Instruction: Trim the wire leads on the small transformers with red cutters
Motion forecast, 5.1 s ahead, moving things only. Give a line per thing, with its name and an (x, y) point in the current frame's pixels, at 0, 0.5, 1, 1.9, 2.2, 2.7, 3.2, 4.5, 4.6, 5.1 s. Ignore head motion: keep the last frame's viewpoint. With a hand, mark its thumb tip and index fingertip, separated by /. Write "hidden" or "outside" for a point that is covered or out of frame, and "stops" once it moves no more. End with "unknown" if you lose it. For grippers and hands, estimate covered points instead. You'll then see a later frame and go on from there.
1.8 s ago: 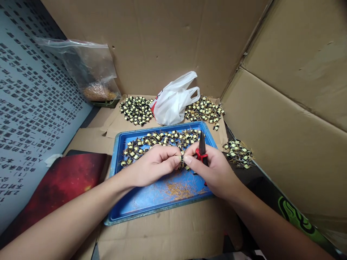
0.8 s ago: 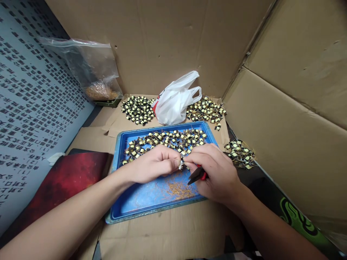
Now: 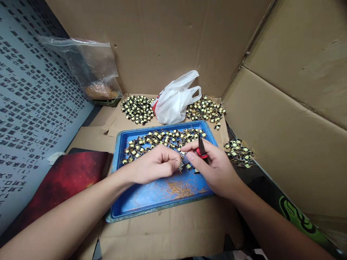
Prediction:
left hand: (183, 168)/(166, 173) (181, 168)/(166, 172) (181, 171)/(166, 173) (179, 169)/(166, 172) (180, 174)/(167, 173) (184, 168)/(164, 173) (178, 175)/(166, 176) (188, 163)/(174, 173) (187, 163)/(172, 172) (181, 169)/(167, 170)
right hand: (188, 154)/(182, 153) (186, 157)/(182, 159) (185, 159)/(180, 155) (188, 158)/(191, 164) (184, 158)/(188, 164) (187, 165)/(181, 159) (183, 163)/(184, 165) (182, 160)/(188, 163) (182, 162)/(188, 164) (182, 161)/(183, 155)

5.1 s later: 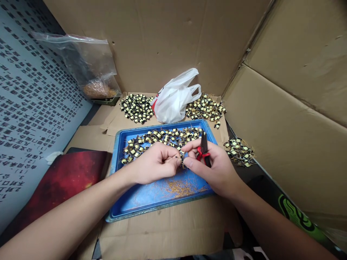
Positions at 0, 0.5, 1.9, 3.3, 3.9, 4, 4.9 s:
red and black cutters: (203, 152) (204, 161) (205, 162) (196, 152) (202, 155) (201, 159) (202, 156)
small yellow and black transformer: (181, 160) (180, 161) (183, 157) (181, 161) (182, 160) (180, 160) (180, 168)
left hand: (181, 168)/(166, 169) (180, 166)/(168, 168) (180, 164)/(172, 172) (183, 163)/(167, 171) (181, 168)/(162, 173) (182, 163)/(168, 177) (178, 174)/(161, 176)
right hand: (182, 161)/(183, 154) (182, 159)/(182, 162) (193, 156)/(189, 159) (181, 165)/(187, 165) (185, 175)/(178, 152) (181, 184)/(174, 154) (180, 168)/(183, 165)

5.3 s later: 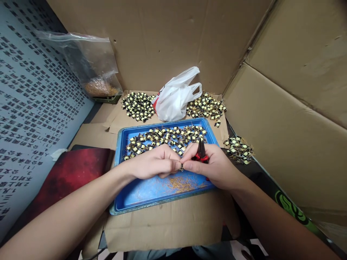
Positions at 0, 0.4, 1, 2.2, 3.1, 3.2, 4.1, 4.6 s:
red and black cutters: (201, 155) (204, 151) (216, 140) (204, 152) (197, 139) (195, 141) stops
small yellow and black transformer: (181, 166) (182, 157) (179, 149) (184, 145) (173, 130) (173, 130) (174, 132) (175, 134)
left hand: (184, 169)/(162, 174) (186, 159)/(167, 168) (182, 149)/(189, 153) (186, 148)/(187, 145) (174, 130)/(175, 127) (174, 130)/(175, 127) (175, 131)/(177, 131) (177, 135)/(173, 133)
right hand: (181, 167)/(182, 165) (182, 158)/(187, 159) (202, 134)/(199, 136) (188, 148)/(189, 153) (192, 143)/(186, 127) (191, 144)/(184, 129) stops

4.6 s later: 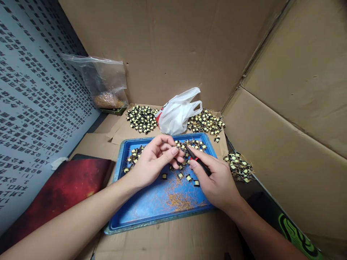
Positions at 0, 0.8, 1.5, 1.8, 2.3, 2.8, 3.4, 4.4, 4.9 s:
red and black cutters: (195, 157) (213, 145) (196, 159) (198, 157) (196, 158) (195, 159) stops
small yellow and black transformer: (178, 149) (183, 160) (178, 150) (178, 151) (179, 150) (179, 150) (180, 152) (178, 150) (179, 152)
left hand: (180, 151)/(176, 148) (185, 160)/(181, 158) (179, 150)/(175, 148) (179, 153)/(176, 151) (180, 150)/(177, 147) (180, 151)/(177, 148) (179, 154)/(177, 151) (177, 151)/(174, 147) (180, 155)/(176, 152)
right hand: (192, 162)/(186, 147) (206, 149)/(202, 137) (193, 162)/(187, 146) (197, 157)/(191, 143) (194, 162)/(187, 146) (192, 164)/(186, 148) (192, 164)/(184, 150) (192, 163)/(186, 147) (190, 165)/(183, 150)

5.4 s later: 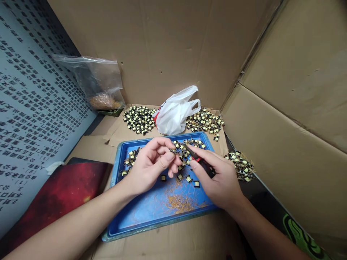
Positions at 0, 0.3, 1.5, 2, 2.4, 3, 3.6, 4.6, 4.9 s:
red and black cutters: (197, 158) (195, 162) (193, 165) (192, 166) (193, 166) (209, 166) (210, 166) (203, 160) (203, 162)
small yellow and black transformer: (175, 152) (175, 152) (176, 157) (175, 157) (175, 157) (180, 159) (185, 164) (186, 167) (186, 167)
left hand: (174, 155)/(174, 150) (174, 154)/(180, 151) (175, 156)/(183, 155) (176, 155)/(183, 156) (174, 154)/(181, 155) (185, 165)/(190, 159) (189, 172)/(186, 163) (190, 174)/(187, 167) (190, 174)/(187, 167)
right hand: (194, 160)/(188, 146) (192, 167)/(184, 150) (192, 169)/(182, 153) (191, 169)/(183, 155) (192, 168)/(185, 154) (194, 167)/(192, 154) (192, 165)/(192, 163) (189, 164)/(193, 170) (190, 164)/(193, 170)

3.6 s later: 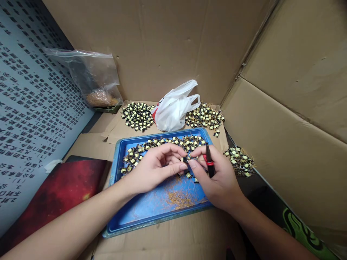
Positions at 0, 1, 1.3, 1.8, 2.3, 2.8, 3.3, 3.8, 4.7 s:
red and black cutters: (210, 162) (203, 156) (202, 157) (203, 157) (203, 156) (201, 156) (204, 157) (206, 165) (205, 167)
right hand: (191, 161)/(191, 159) (189, 160)/(193, 166) (189, 160)/(192, 166) (189, 159)/(191, 166) (188, 161)/(190, 162) stops

